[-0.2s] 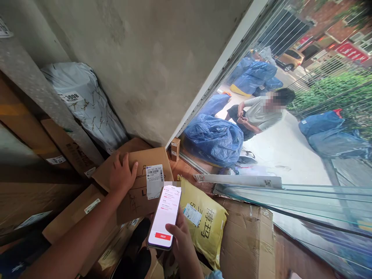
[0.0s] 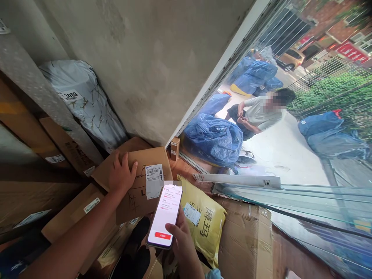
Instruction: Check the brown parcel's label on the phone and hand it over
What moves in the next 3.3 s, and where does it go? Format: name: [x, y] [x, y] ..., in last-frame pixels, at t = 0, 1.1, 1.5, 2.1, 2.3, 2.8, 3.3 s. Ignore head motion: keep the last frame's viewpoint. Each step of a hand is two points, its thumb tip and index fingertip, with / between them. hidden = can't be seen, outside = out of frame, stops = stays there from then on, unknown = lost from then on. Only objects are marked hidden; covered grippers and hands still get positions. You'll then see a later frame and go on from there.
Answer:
right hand: [165, 226]/[170, 200] [166, 236]/[174, 201] [167, 236]/[174, 200] [165, 235]/[172, 200] [164, 234]/[171, 200] [165, 234]/[171, 200] [166, 229]/[172, 199]

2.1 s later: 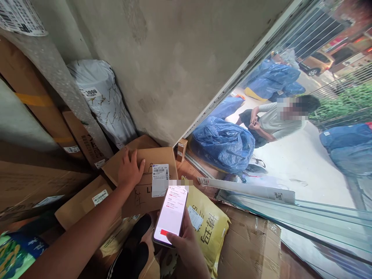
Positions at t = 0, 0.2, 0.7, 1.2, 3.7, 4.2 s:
brown cardboard parcel with white label: [149, 180] [149, 180] [150, 180] [150, 179] [149, 231] [149, 231]
smartphone: [171, 215] [171, 215] [171, 214] [170, 214] outside hidden
right hand: [166, 235]/[176, 201] [166, 234]/[175, 201] [167, 235]/[175, 201] [168, 229]/[176, 200] outside unknown

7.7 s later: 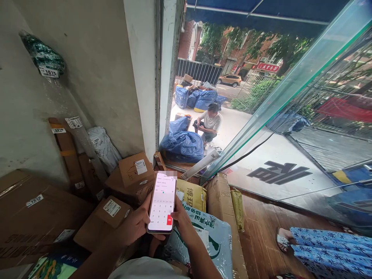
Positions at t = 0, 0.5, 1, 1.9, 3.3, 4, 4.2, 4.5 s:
left hand: [149, 218]/[158, 187] [148, 226]/[154, 188] [149, 224]/[154, 186] [155, 222]/[155, 189] [152, 223]/[160, 187] [152, 222]/[152, 187] [154, 221]/[152, 186] [151, 217]/[150, 187]
right hand: [171, 215]/[165, 191] [169, 223]/[165, 193] [168, 226]/[164, 193] [167, 222]/[167, 190] [169, 224]/[167, 190] [164, 207]/[166, 190] stops

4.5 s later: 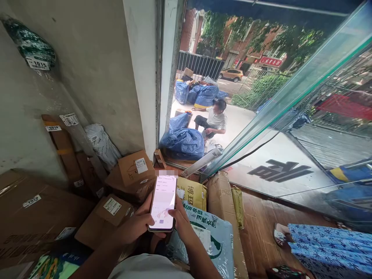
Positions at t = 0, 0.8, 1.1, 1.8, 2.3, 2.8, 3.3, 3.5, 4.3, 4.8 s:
smartphone: [163, 201] [161, 202] [161, 202] [162, 202] [161, 201] [165, 202] [169, 202] [175, 203] [220, 235] [212, 221]
left hand: [153, 223]/[151, 188] [151, 222]/[150, 188] [151, 224]/[152, 187] [152, 223]/[150, 189] [157, 202]/[153, 188] [161, 210]/[158, 189] [163, 210]/[165, 188] [168, 210]/[168, 188] unknown
right hand: [170, 212]/[167, 191] [168, 209]/[163, 192] [168, 211]/[164, 192] [166, 218]/[164, 196] [166, 216]/[163, 192] [166, 205]/[169, 190] [175, 193]/[174, 188] [180, 193]/[179, 187] [229, 249]/[228, 222] [227, 236]/[221, 209]

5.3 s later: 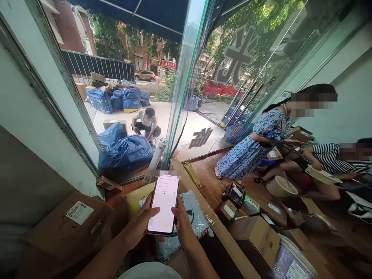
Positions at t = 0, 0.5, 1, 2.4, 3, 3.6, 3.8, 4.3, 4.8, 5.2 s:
smartphone: [163, 205] [164, 205] [165, 206] [163, 207] [163, 207] [163, 206] [162, 205] [159, 202] [144, 202] [136, 206]
left hand: [160, 207]/[151, 190] [159, 212]/[157, 191] [159, 216]/[157, 192] [157, 217]/[154, 192] [152, 234]/[154, 193] [157, 221]/[153, 194] [160, 211]/[154, 192] [156, 202]/[151, 190] [140, 208]/[135, 194] [132, 212]/[130, 199]
right hand: [172, 205]/[166, 191] [173, 204]/[167, 196] [173, 197]/[167, 196] [171, 198]/[165, 202] [172, 206]/[164, 198] [172, 208]/[164, 197] [171, 209]/[163, 196] [166, 204]/[158, 191] [153, 201]/[143, 195] [147, 209]/[135, 198]

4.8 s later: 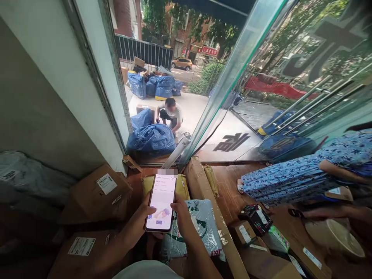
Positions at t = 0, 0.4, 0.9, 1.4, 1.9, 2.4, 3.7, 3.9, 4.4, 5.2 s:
smartphone: [161, 201] [154, 203] [155, 201] [155, 202] [152, 202] [152, 202] [151, 204] stops
left hand: [157, 207]/[154, 188] [148, 208]/[148, 190] [150, 210]/[151, 190] [151, 212]/[152, 190] [146, 213]/[145, 188] [147, 210]/[144, 189] [143, 207]/[142, 192] [143, 211]/[141, 192] [147, 208]/[147, 193] [146, 208]/[146, 192]
right hand: [171, 205]/[162, 194] [164, 212]/[154, 195] [159, 191]/[156, 192] [159, 191]/[155, 193] [158, 211]/[153, 192] [158, 213]/[154, 191] [161, 211]/[152, 195] [161, 214]/[152, 194] [156, 216]/[151, 193] [158, 209]/[151, 193]

